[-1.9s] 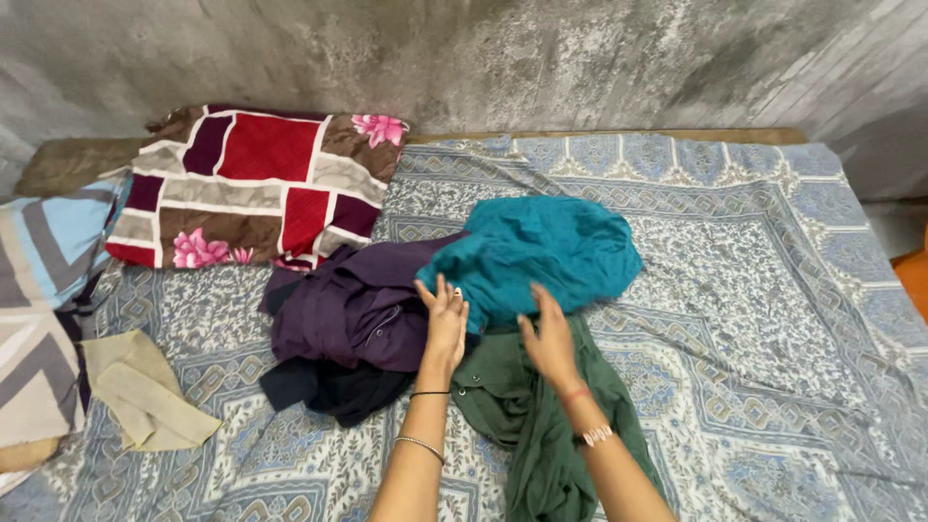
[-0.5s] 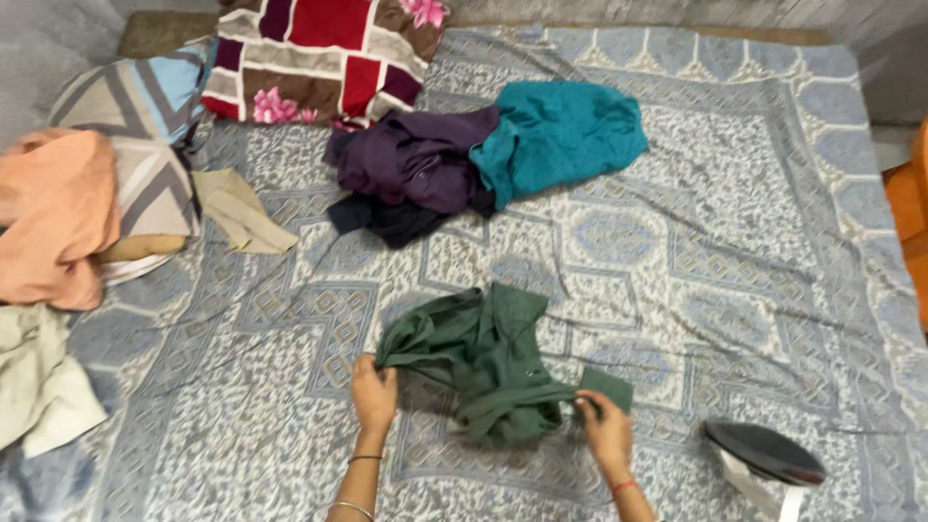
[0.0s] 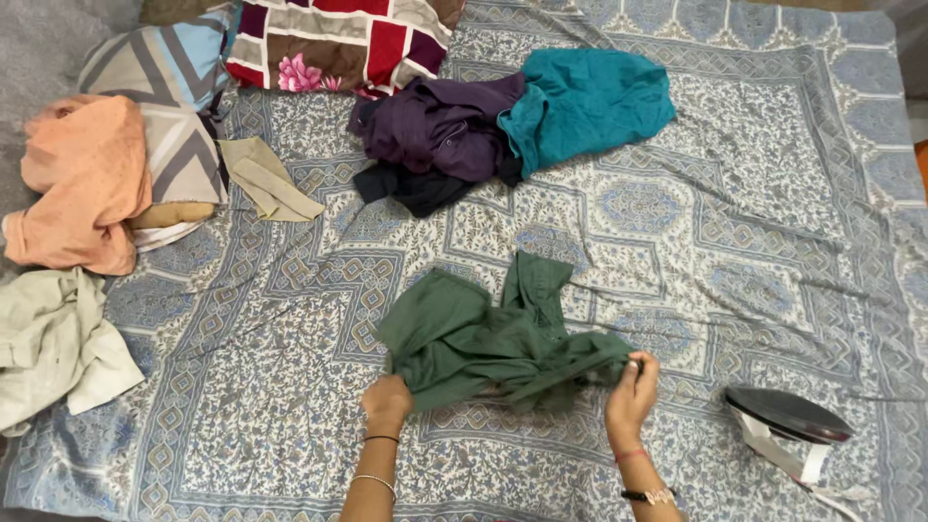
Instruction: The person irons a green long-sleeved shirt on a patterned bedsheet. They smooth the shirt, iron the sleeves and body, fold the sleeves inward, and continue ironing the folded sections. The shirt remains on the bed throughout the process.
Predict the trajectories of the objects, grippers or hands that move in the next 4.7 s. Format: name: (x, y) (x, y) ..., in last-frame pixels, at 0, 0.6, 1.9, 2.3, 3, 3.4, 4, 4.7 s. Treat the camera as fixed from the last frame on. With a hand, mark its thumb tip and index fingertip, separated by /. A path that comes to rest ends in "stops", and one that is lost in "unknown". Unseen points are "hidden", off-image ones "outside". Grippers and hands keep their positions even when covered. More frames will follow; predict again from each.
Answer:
green long-sleeved shirt: (493, 345) (484, 347) (467, 333) (438, 292) (429, 300) (469, 238) (514, 241) (537, 270)
left hand: (395, 384)/(396, 382) (481, 362)/(484, 337) (489, 326)/(483, 307) (388, 246)/(358, 230) (381, 335)/(354, 327) (359, 212)/(356, 198) (494, 362)/(494, 361) (463, 370)/(482, 371)
right hand: (633, 362)/(632, 356) (528, 366)/(523, 328) (553, 312)/(541, 312) (529, 321)/(538, 304) (537, 299)/(539, 280) (679, 242)/(686, 239) (536, 341)/(507, 352) (624, 346)/(607, 338)

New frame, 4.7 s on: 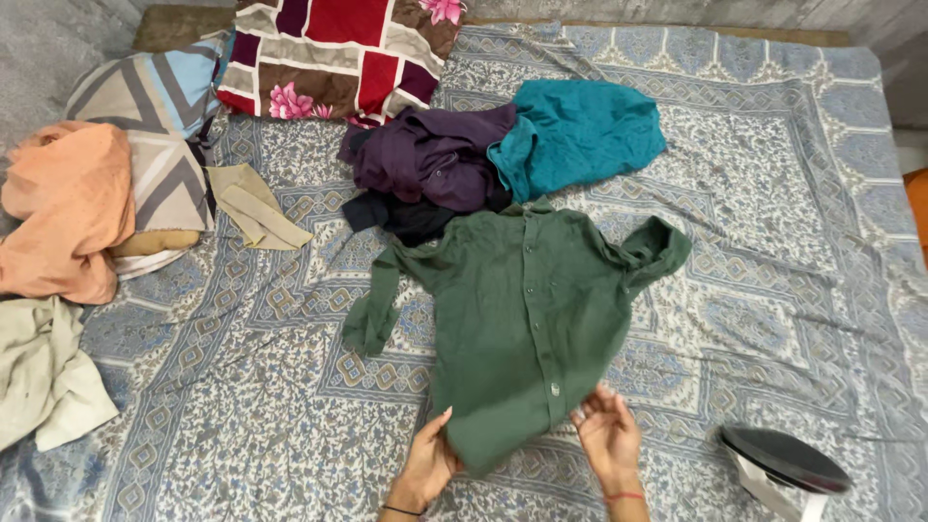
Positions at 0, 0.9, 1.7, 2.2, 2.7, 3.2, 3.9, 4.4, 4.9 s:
green long-sleeved shirt: (525, 319) (523, 351) (519, 361) (522, 375) (525, 373) (526, 380) (523, 387) (526, 390) (518, 353)
left hand: (447, 416)/(467, 417) (433, 474)/(430, 481) (414, 513)/(407, 508) outside outside/(494, 512) outside outside outside/(440, 517) (393, 400)/(374, 374)
right hand: (612, 395)/(596, 386) (668, 465)/(681, 430) (633, 499)/(635, 494) outside outside outside outside outside (428, 429)/(432, 385)

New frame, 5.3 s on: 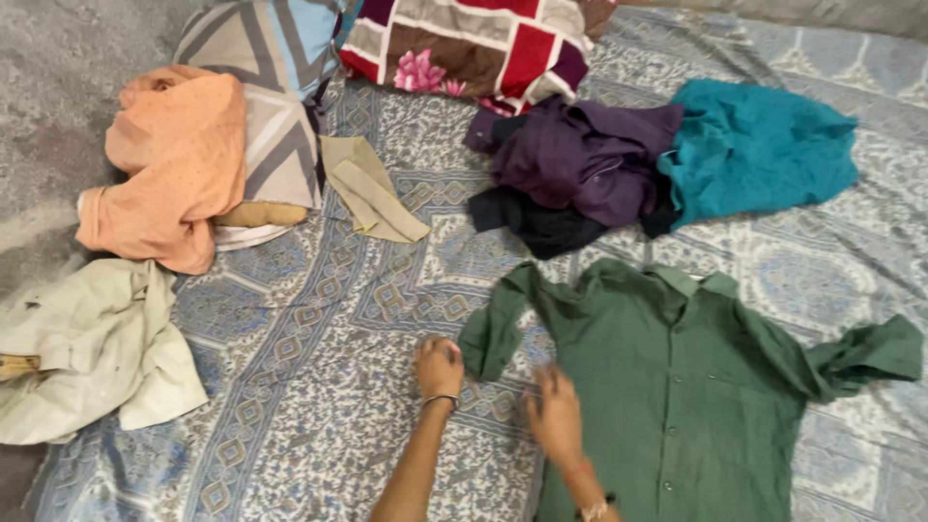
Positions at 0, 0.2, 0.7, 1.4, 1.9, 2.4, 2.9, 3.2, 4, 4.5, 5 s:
green long-sleeved shirt: (674, 406) (685, 396) (659, 359) (608, 306) (589, 294) (583, 289) (590, 291) (586, 287) (590, 287) (637, 357) (660, 406)
left hand: (457, 348)/(453, 346) (470, 351)/(458, 336) (351, 315)/(356, 307) (317, 298)/(297, 295) (294, 318)/(268, 307) (286, 337)/(287, 291) (282, 336)/(286, 292) (283, 338)/(288, 294) (373, 301)/(347, 278) (440, 333)/(443, 297) (520, 324)/(512, 291)
right hand: (529, 397)/(540, 370) (540, 338)/(545, 309) (514, 315)/(515, 303) (483, 320)/(482, 309) (463, 298)/(460, 290) (484, 260)/(487, 255) (459, 270)/(461, 263) (444, 274)/(445, 265) (423, 281)/(437, 255) (463, 316)/(476, 275) (595, 313)/(613, 296)

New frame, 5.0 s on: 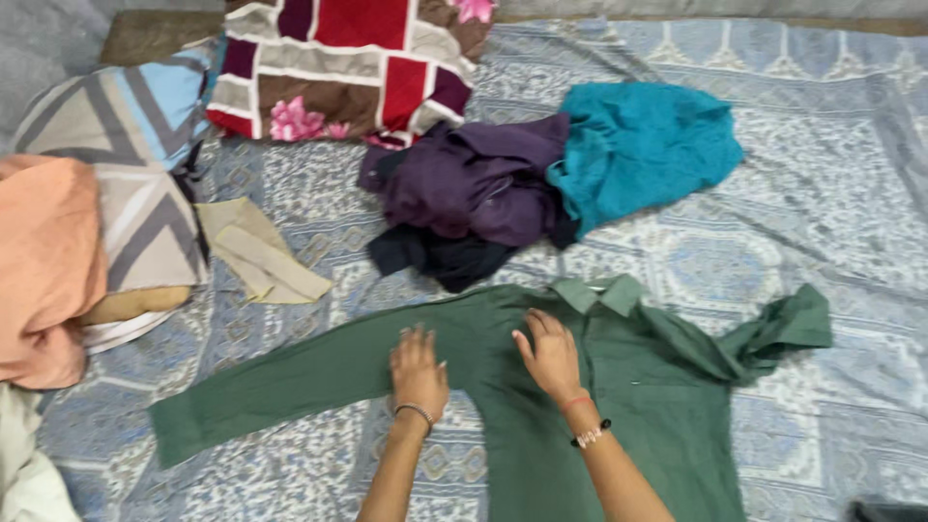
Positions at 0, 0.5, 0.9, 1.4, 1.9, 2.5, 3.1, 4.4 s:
green long-sleeved shirt: (602, 413) (579, 403) (587, 385) (583, 350) (593, 362) (606, 360) (633, 331) (691, 290)
left hand: (443, 363)/(428, 330) (524, 305)/(510, 304) (546, 297)/(528, 299) (537, 269)/(526, 251) (627, 346)/(632, 316) (710, 339)/(695, 297) (727, 306)/(728, 298) (849, 304)/(845, 304)
right hand: (514, 335)/(529, 312) (619, 329)/(616, 331) (616, 310)/(606, 312) (621, 264)/(620, 253) (696, 329)/(687, 284) (843, 334)/(838, 331) (910, 343)/(909, 332) outside

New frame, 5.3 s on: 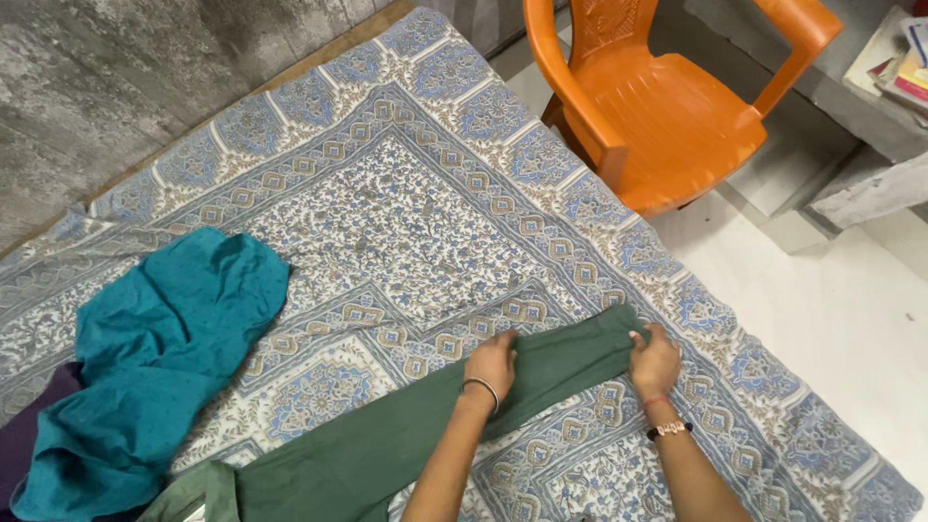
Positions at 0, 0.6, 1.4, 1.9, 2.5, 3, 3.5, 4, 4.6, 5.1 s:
green long-sleeved shirt: (319, 479) outside outside outside outside outside outside outside (295, 515) (295, 515)
left hand: (509, 356)/(512, 338) (484, 460)/(487, 432) (489, 427)/(492, 412) (495, 435)/(487, 410) outside/(418, 518) outside outside outside outside outside
right hand: (633, 332)/(648, 326) (576, 407)/(575, 366) (631, 351)/(639, 357) (630, 365)/(651, 354) (456, 459)/(455, 415) outside outside outside outside outside

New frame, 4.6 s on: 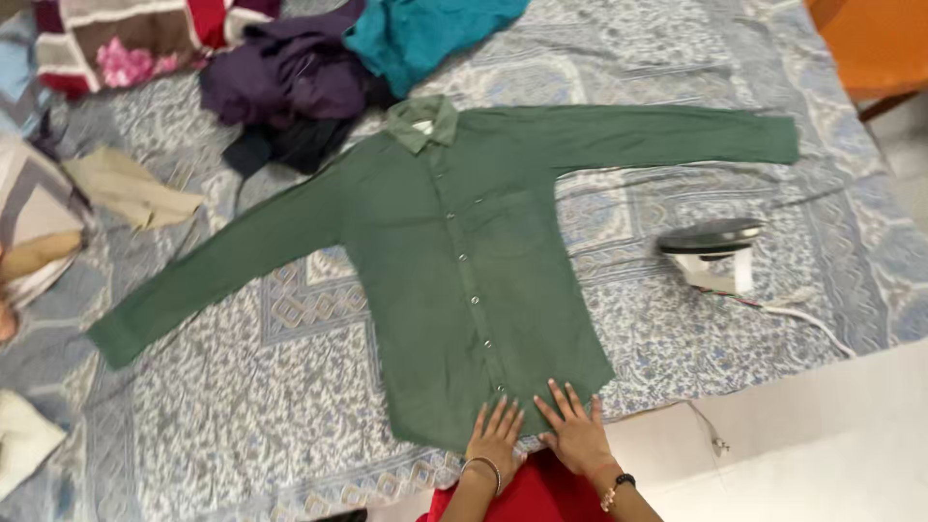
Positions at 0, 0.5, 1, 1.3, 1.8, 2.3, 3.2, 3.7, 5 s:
electric clothes iron: (710, 251) (710, 251) (672, 247) (687, 229) (750, 140) (791, 117) (785, 97) (720, 75) (623, 129)
left hand: (524, 456)/(520, 411) (586, 391)/(595, 360) (684, 290)/(668, 278) (701, 252)/(698, 252) (683, 160)/(671, 145) (702, 144)/(719, 111) (672, 135)/(661, 110) (629, 138)/(605, 110) (554, 143)/(531, 113)
right hand: (542, 442)/(537, 401) (610, 375)/(628, 344) (687, 305)/(707, 277) (694, 275)/(707, 258) (735, 144)/(752, 133) (776, 128)/(798, 121) (783, 105)/(798, 103) (708, 81)/(724, 81) (624, 127)/(633, 119)

